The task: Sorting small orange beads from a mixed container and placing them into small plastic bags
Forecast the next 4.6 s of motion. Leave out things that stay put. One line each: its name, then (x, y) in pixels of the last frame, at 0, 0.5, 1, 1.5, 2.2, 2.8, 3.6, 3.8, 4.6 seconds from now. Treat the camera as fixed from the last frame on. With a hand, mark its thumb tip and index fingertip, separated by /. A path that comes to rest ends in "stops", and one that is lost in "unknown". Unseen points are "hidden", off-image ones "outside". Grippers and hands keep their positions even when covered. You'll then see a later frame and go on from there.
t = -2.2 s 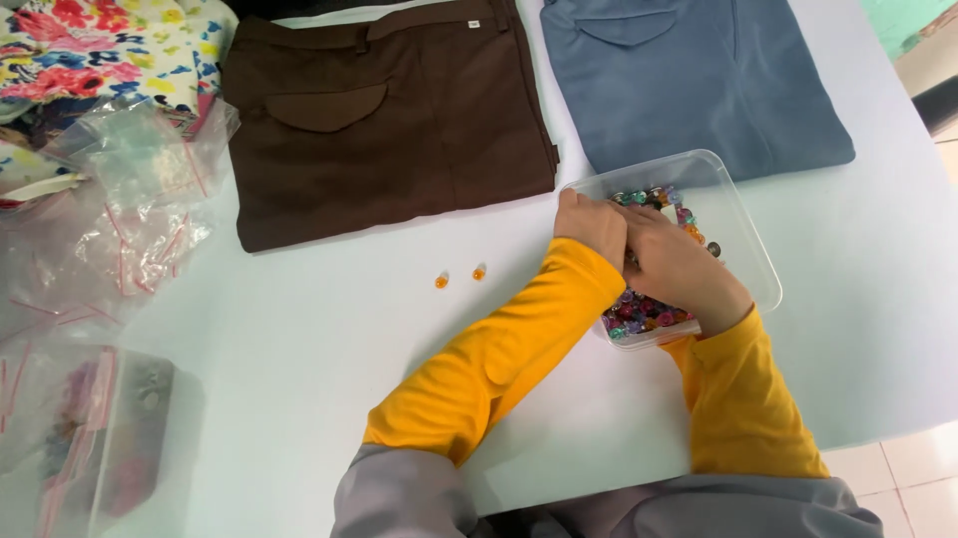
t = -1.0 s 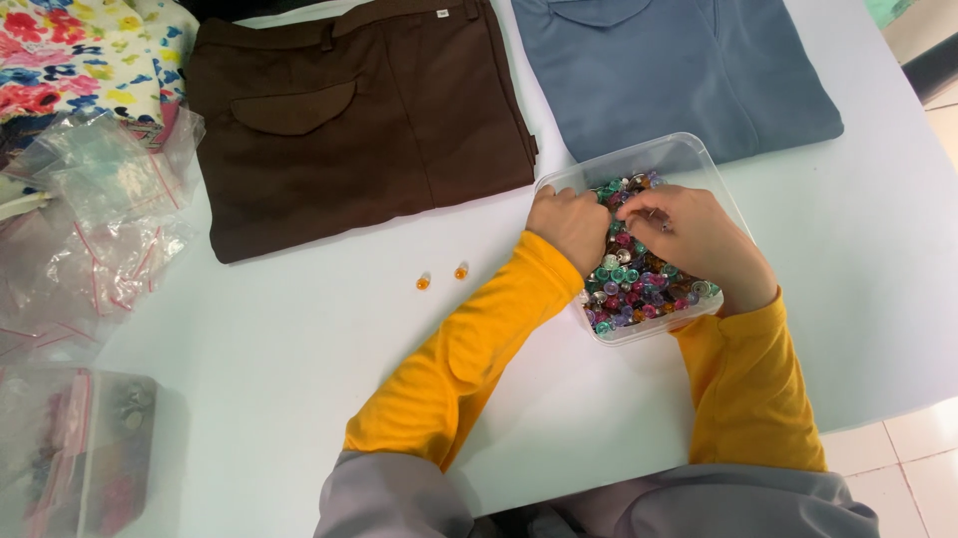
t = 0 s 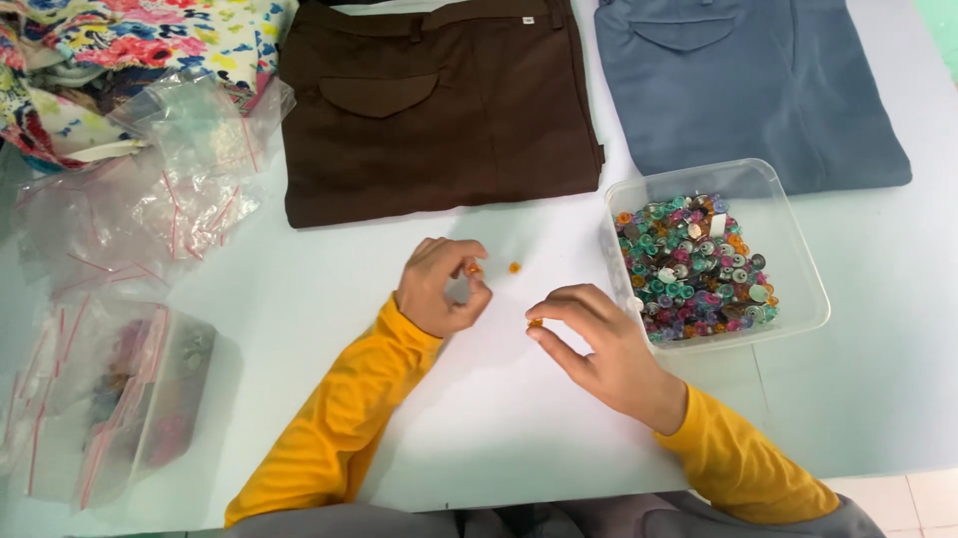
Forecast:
small orange bead: (473, 271) (429, 272) (395, 274) (392, 275) (388, 275) (387, 274) (386, 272) (386, 272) (396, 279)
small orange bead: (534, 323) (445, 311) (422, 273) (427, 270) (428, 268) (434, 270) stops
left hand: (477, 275)/(487, 258) (392, 276)/(394, 269) (401, 283)/(401, 267) (401, 283)/(396, 265) (396, 285)/(393, 267) (434, 281)/(432, 262) (395, 280)/(398, 260) (400, 279)/(397, 259) (595, 349)/(610, 317)
right hand: (535, 330)/(528, 316) (442, 309)/(446, 301) (417, 279)/(421, 264) (423, 276)/(425, 263) (467, 272)/(463, 261) (503, 273)/(493, 247) (473, 281)/(460, 268) (483, 276)/(465, 272) (628, 267)/(650, 235)

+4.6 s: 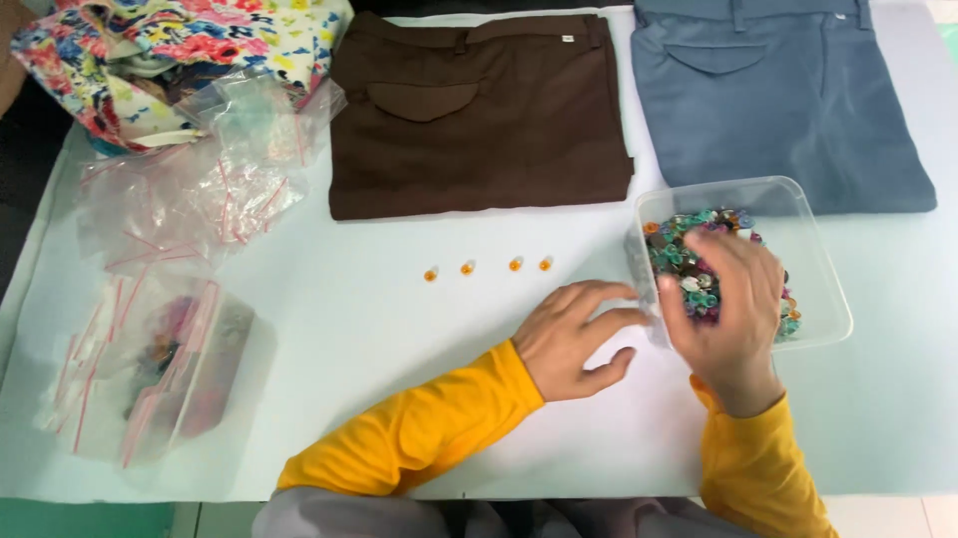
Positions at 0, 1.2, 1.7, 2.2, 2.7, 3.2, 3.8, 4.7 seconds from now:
left hand: (629, 350)/(644, 320) (688, 265)/(695, 245) (701, 230)/(727, 216) (709, 240)/(736, 211) (659, 273)/(662, 284) (681, 271)/(674, 271) (644, 289)/(644, 290) (527, 316)/(516, 297)
right hand: (667, 272)/(689, 243) (726, 278)/(731, 232) (757, 256)/(743, 230) (759, 256)/(761, 218) (745, 259)/(739, 228) (739, 254)/(731, 245) (756, 253)/(745, 242) (554, 300)/(550, 294)

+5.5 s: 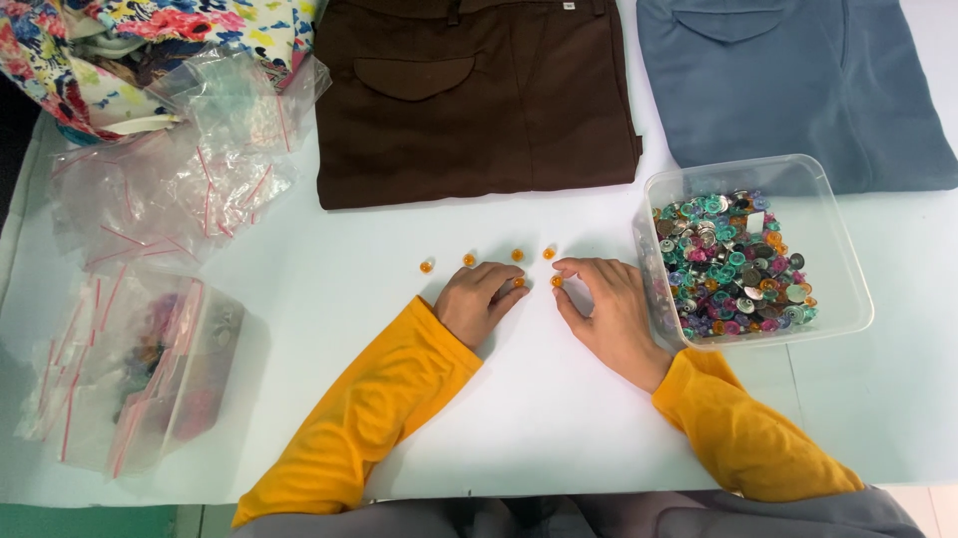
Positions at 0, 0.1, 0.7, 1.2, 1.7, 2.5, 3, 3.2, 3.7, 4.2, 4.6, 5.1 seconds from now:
small orange bead: hidden hidden hidden hidden hidden (713, 237) (680, 248) (581, 278) (493, 286) (433, 292) (422, 295) (421, 298)
small orange bead: hidden hidden hidden hidden hidden (751, 227) hidden hidden hidden (465, 291) stops
left hand: (524, 291)/(520, 273) (527, 293)/(521, 273) (681, 308)/(691, 290) (667, 283)/(662, 284) (657, 276)/(667, 276) (712, 247)/(718, 228) (672, 256)/(684, 245) (583, 282)/(593, 268) (442, 320)/(446, 313) (442, 298)/(436, 286) (429, 304)/(426, 290) (417, 288)/(412, 268)
right hand: (559, 290)/(556, 268) (559, 292)/(556, 270) (706, 259)/(700, 236) (701, 291)/(698, 274) (707, 281)/(700, 274) (740, 234)/(736, 221) (712, 268)/(726, 268) (625, 333)/(625, 343) (490, 332)/(488, 328) (463, 291)/(464, 287) (460, 297)/(460, 289) (473, 278)/(458, 270)

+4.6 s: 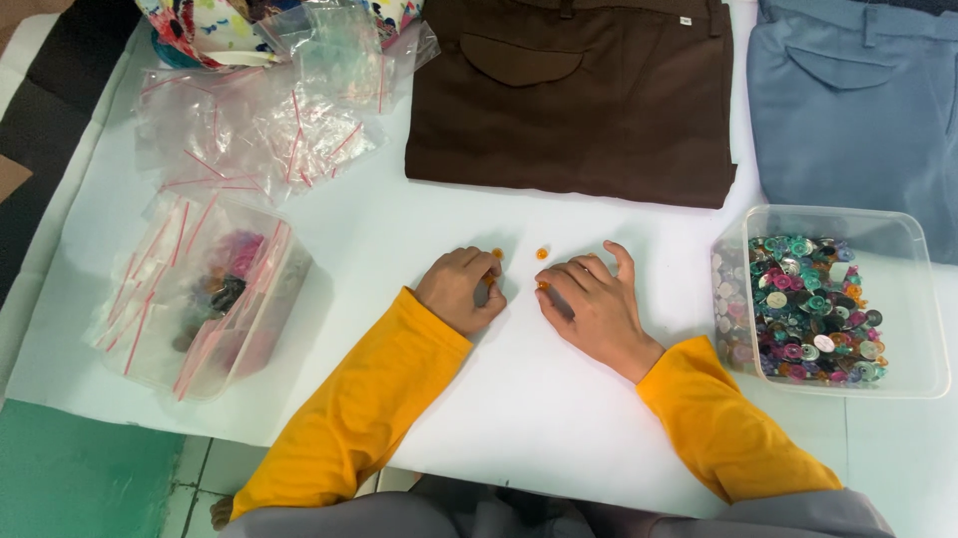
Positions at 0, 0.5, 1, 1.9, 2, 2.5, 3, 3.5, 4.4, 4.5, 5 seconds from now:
left hand: (495, 288)/(495, 274) (491, 270)/(489, 249) (497, 252)/(496, 244) (500, 291)/(500, 272) (501, 293)/(500, 270) (652, 390)/(652, 385) (748, 342)/(763, 293) (751, 294)/(745, 275) (770, 311)/(779, 311) (761, 311)/(766, 311) (765, 326)/(766, 306)
right hand: (538, 287)/(541, 278) (557, 271)/(544, 259) (546, 258)/(533, 252) (541, 285)/(540, 275) (543, 289)/(542, 275) (752, 310)/(748, 305) (806, 368)/(796, 287) (819, 318)/(810, 286) (852, 340)/(853, 309) (840, 351)/(838, 322) (854, 329)/(833, 323)

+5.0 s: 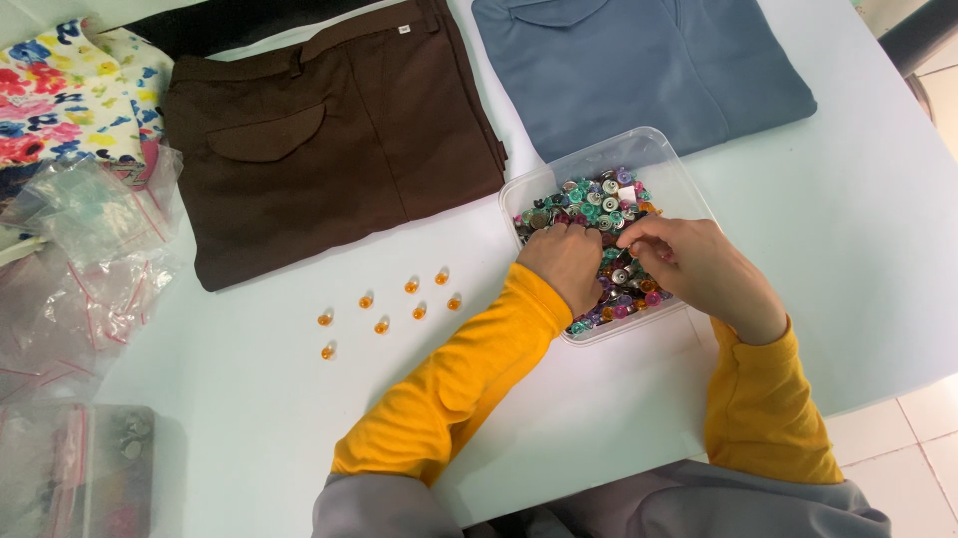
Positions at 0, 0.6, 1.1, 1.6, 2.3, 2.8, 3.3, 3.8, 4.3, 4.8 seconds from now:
small orange bead: hidden (598, 227) (412, 313) (268, 381) (271, 375) (258, 378) (246, 382) (232, 386) (232, 386) hidden
small orange bead: hidden hidden (468, 277) (304, 332) (278, 340) (272, 336) (272, 336) (272, 336) (272, 336) hidden
small clear zip bag: hidden hidden hidden hidden hidden hidden hidden (153, 278) (88, 319) (141, 318)
left hand: (592, 275)/(586, 256) (607, 227)/(611, 208) (437, 303)/(435, 295) (300, 374)/(284, 364) (305, 372)/(291, 358) (162, 367)/(112, 350) (185, 312)/(159, 287) (218, 303)/(203, 289) (134, 332)/(122, 337) (209, 365)/(187, 344)
right hand: (643, 253)/(629, 254) (628, 212)/(626, 195) (476, 278)/(459, 273) (312, 336)/(294, 329) (287, 344)/(270, 336) (178, 385)/(150, 360) (65, 346)/(112, 312) (87, 341)/(135, 318) (101, 365)/(93, 311) (171, 374)/(146, 335)

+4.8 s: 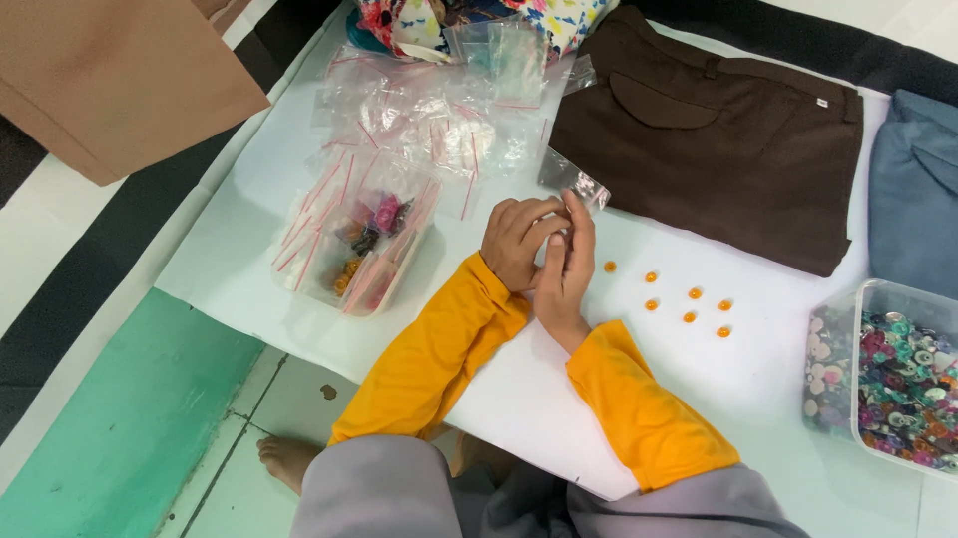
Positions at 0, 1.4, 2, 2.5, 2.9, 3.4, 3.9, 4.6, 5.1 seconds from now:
small orange bead: hidden hidden hidden hidden hidden hidden (571, 256) (638, 270) (630, 266)
small clear zip bag: (573, 182) (635, 274) (629, 276) (635, 270) (627, 268) (615, 258) (557, 189) (590, 275) (586, 279)
left hand: (567, 245)/(570, 221) (648, 292)/(652, 232) (644, 287)/(654, 243) (642, 275)/(655, 244) (632, 276)/(646, 240) (630, 266)/(637, 223) (571, 206)/(562, 157) (591, 265)/(622, 269) (587, 264)/(627, 272)
right hand: (564, 235)/(573, 197) (651, 271)/(656, 269) (644, 280)/(650, 275) (657, 275)/(648, 279) (639, 278)/(634, 270) (636, 262)/(630, 266) (569, 269)/(566, 258) (644, 269)/(639, 255) (634, 267)/(633, 243)

